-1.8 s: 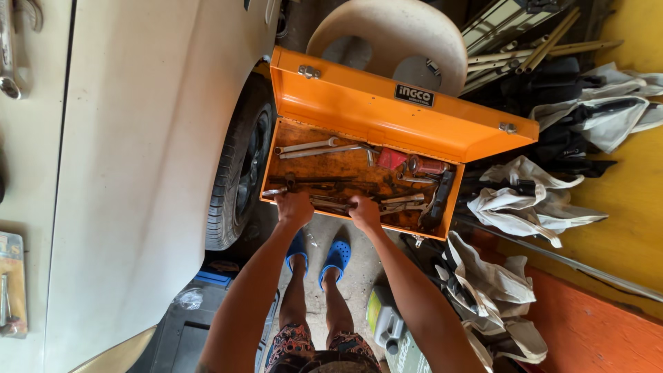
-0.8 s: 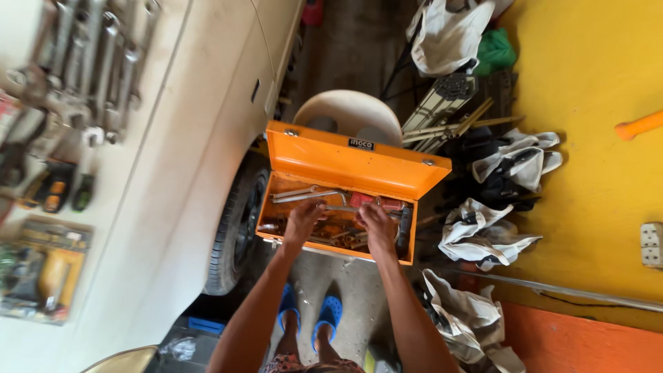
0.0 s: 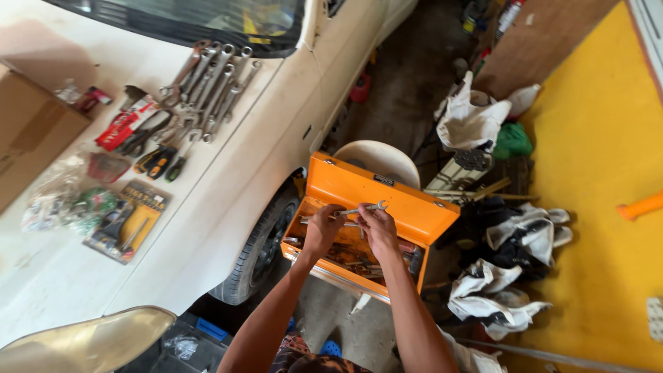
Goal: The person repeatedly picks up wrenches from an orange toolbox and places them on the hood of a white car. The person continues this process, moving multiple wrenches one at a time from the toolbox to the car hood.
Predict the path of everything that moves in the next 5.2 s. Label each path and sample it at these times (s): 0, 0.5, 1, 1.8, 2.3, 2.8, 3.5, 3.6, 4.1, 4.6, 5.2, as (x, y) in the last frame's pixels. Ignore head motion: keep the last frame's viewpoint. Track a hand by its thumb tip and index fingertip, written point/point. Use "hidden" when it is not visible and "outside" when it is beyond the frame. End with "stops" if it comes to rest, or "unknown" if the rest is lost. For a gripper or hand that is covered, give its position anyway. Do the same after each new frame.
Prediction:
short silver open-end wrench: (362, 209) (324, 188) (280, 147) (245, 136) (245, 138) hidden hidden hidden hidden hidden hidden
left hand: (342, 216)/(341, 209) (306, 196)/(306, 198) (260, 158)/(260, 155) (234, 132)/(234, 135) (234, 129)/(232, 129) (266, 121)/(263, 111) (371, 171)/(371, 160) (374, 177)/(375, 167) (366, 184)/(364, 173) (363, 195)/(360, 179) (312, 229)/(313, 230)
right hand: (363, 209)/(361, 207) (326, 183)/(327, 190) (282, 146)/(280, 145) (248, 128)/(252, 123) (246, 130)/(251, 125) (270, 122)/(266, 123) (375, 169)/(373, 161) (377, 181)/(374, 174) (373, 194)/(367, 186) (379, 204)/(386, 194) (353, 247)/(353, 246)

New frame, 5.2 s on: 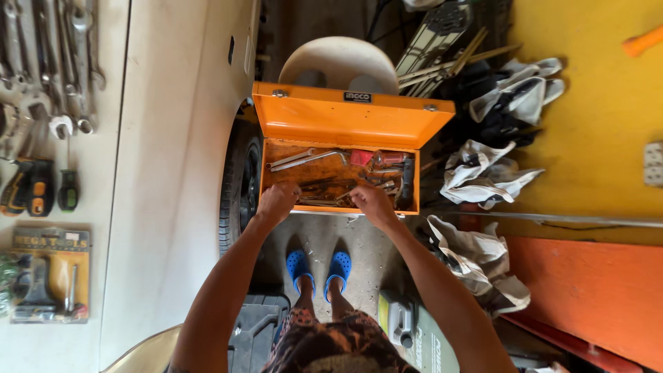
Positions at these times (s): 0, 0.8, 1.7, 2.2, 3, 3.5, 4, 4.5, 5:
silver double ring wrench: (319, 202) (321, 204) (331, 178) (346, 149) (327, 160) (204, 120) (95, 83) (105, 79) (109, 94)
left hand: (297, 193)/(299, 192) (299, 197)/(299, 196) (318, 174)/(315, 173) (350, 168)/(344, 174) (302, 184)/(300, 179) (184, 161)/(175, 144) (90, 132)/(72, 120) (94, 107)/(83, 102) (92, 103)/(72, 94)
right hand: (353, 198)/(353, 195) (344, 204)/(342, 203) (346, 191)/(346, 177) (349, 178)/(345, 177) (343, 151)/(340, 155) (224, 99)/(226, 105) (115, 72)/(115, 70) (112, 62)/(115, 52) (116, 75)/(114, 64)

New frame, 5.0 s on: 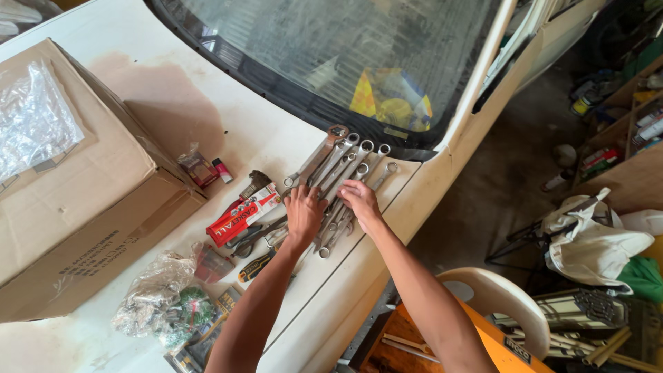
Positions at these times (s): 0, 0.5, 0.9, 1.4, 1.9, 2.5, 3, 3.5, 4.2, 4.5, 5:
long silver combination wrench: (408, 343) (408, 343) (408, 343) (408, 343) (408, 343) (408, 343) (408, 343) (404, 295) (397, 300) (417, 313) (506, 363)
left hand: (326, 201)/(319, 190) (376, 228)/(374, 224) (452, 302)/(455, 280) (479, 343)/(485, 325) (474, 348)/(472, 336) (410, 322)/(410, 318) (371, 312)/(372, 308) (377, 302)/(377, 300) (373, 303)/(373, 300) (386, 307)/(385, 302) (432, 339)/(428, 339)
right hand: (344, 190)/(344, 182) (380, 231)/(377, 220) (465, 313)/(472, 297) outside/(519, 367) outside/(516, 367) (470, 366)/(471, 360) (423, 331)/(425, 332) (395, 299)/(394, 295) (398, 301)/(390, 294) (401, 315)/(400, 315) (454, 332)/(447, 323)

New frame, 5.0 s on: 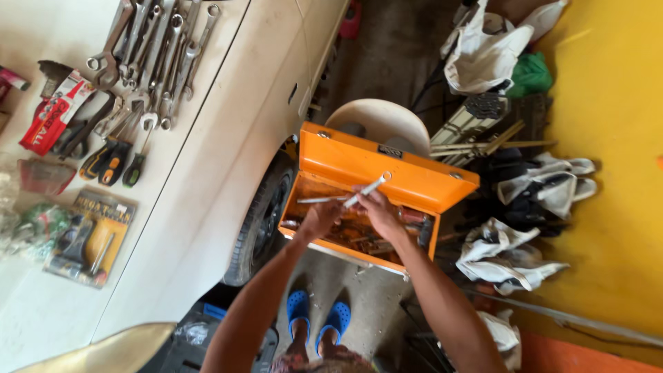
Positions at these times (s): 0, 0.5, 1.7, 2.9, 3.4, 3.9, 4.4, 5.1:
long silver combination wrench: (366, 191) (360, 194) (162, 64) (153, 58) (131, 32) stops
left hand: (343, 209)/(343, 212) (333, 197)/(333, 194) (189, 100)/(188, 97) (179, 79)/(181, 77) (208, 74)/(209, 69) (304, 110)/(307, 93) (378, 151)/(378, 137) (389, 185)/(389, 174)
right hand: (360, 196)/(354, 192) (378, 168)/(373, 169) (213, 77)/(213, 77) (211, 76)/(212, 71) (223, 83)/(217, 82) (313, 88)/(311, 76) (391, 162)/(379, 151) (391, 188)/(376, 180)

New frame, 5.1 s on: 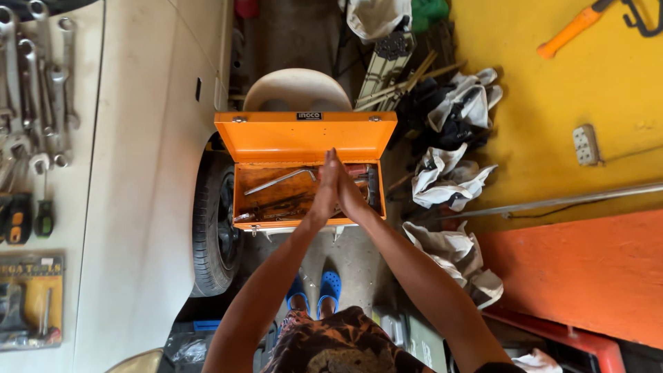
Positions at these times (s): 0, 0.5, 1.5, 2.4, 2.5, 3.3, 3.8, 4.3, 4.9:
small slim ring wrench: hidden hidden (297, 217) (311, 175) (298, 170) (162, 171) (55, 118) (73, 97) hidden
left hand: (332, 160)/(331, 149) (292, 197)/(292, 194) (291, 231)/(282, 213) (310, 202)/(300, 188) (305, 199)/(299, 192) (168, 192)/(165, 190) (59, 119)/(63, 120) (70, 110)/(83, 118) (82, 98)/(77, 90)
right hand: (338, 162)/(323, 157) (346, 209)/(345, 204) (307, 211)/(304, 210) (315, 202)/(316, 200) (309, 201)/(307, 196) (189, 199)/(189, 197) (115, 133)/(123, 130) (105, 120)/(113, 118) (123, 120)/(121, 116)

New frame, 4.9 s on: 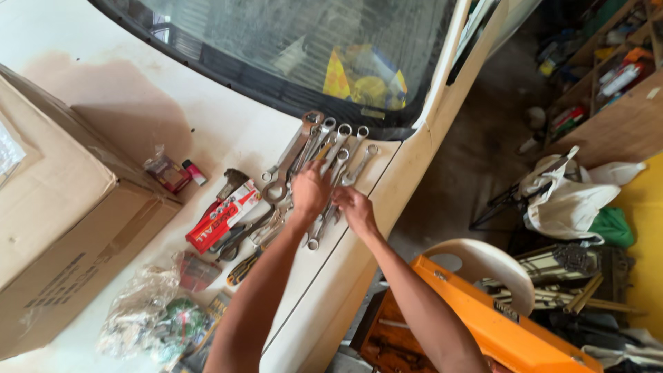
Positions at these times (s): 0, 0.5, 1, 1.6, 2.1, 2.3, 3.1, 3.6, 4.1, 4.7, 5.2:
small silver wrench: hidden hidden hidden hidden hidden (443, 343) (443, 343) (443, 343) (456, 350) (466, 329) (398, 259)
left hand: (329, 172)/(325, 162) (393, 216)/(387, 195) (510, 297)/(493, 271) (551, 361)/(529, 326) (486, 345)/(483, 338) (444, 345)/(444, 339) (412, 345)/(412, 342) (414, 345)/(413, 343) (437, 348)/(439, 336) (458, 330)/(455, 321) (407, 273)/(406, 267)
right hand: (336, 196)/(333, 190) (403, 222)/(385, 208) (520, 298)/(496, 271) (549, 347)/(528, 317) (497, 366)/(485, 349) outside/(481, 368) (464, 364)/(465, 358) (464, 359)/(462, 356) (482, 368)/(483, 364) (501, 348)/(495, 340) (408, 298)/(407, 294)

